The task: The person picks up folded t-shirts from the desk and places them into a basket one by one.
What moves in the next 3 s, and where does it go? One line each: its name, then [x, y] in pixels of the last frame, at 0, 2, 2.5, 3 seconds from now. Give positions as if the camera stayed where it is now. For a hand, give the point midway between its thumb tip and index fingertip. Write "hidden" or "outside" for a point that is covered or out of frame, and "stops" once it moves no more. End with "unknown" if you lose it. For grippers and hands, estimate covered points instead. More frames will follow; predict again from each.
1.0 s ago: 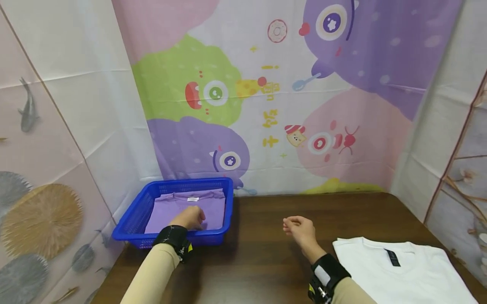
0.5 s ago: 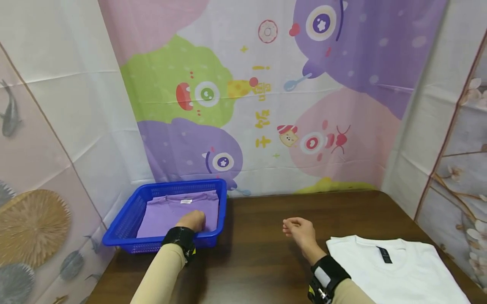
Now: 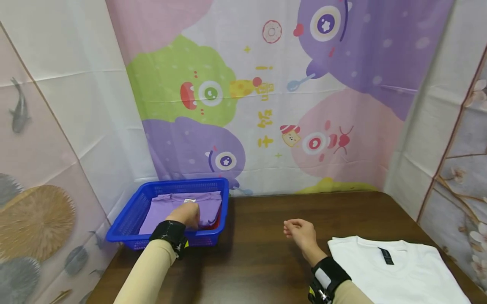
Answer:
right hand: [282, 220] [291, 224] stops

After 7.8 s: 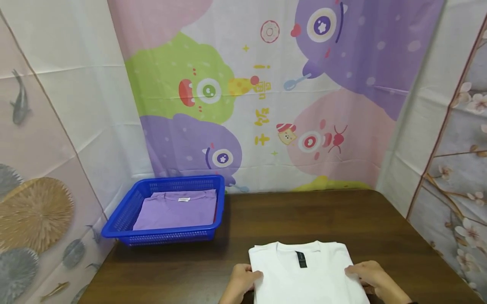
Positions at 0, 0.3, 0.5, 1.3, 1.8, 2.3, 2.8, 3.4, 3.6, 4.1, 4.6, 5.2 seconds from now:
white folded t-shirt: [306, 277] [304, 277] [295, 278] [268, 278] [268, 277] [263, 273] [248, 268] [229, 258] [223, 253] [202, 241] [182, 221] [168, 198]
left hand: [258, 268] [255, 265] [246, 267] [223, 263] [225, 258] [219, 252] [203, 248] [184, 238] [177, 235] [157, 224] [138, 206] [123, 185]
right hand: [340, 269] [334, 267] [326, 268] [301, 259] [297, 257] [294, 251] [282, 245] [264, 232] [259, 227] [241, 216] [225, 201] [212, 184]

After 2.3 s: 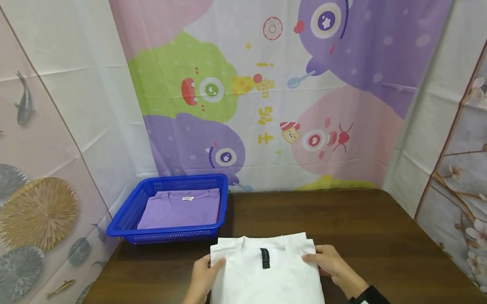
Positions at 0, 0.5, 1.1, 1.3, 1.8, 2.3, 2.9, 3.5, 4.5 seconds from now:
white folded t-shirt: [266, 274] [251, 268] [232, 257] [225, 253] [204, 240] [185, 221] [171, 197] [168, 197] [176, 203]
left hand: [222, 252] [206, 247] [187, 237] [180, 234] [160, 224] [142, 205] [126, 185] [128, 186] [137, 201]
right hand: [298, 251] [285, 245] [267, 232] [262, 227] [243, 216] [227, 200] [215, 184] [210, 188] [223, 199]

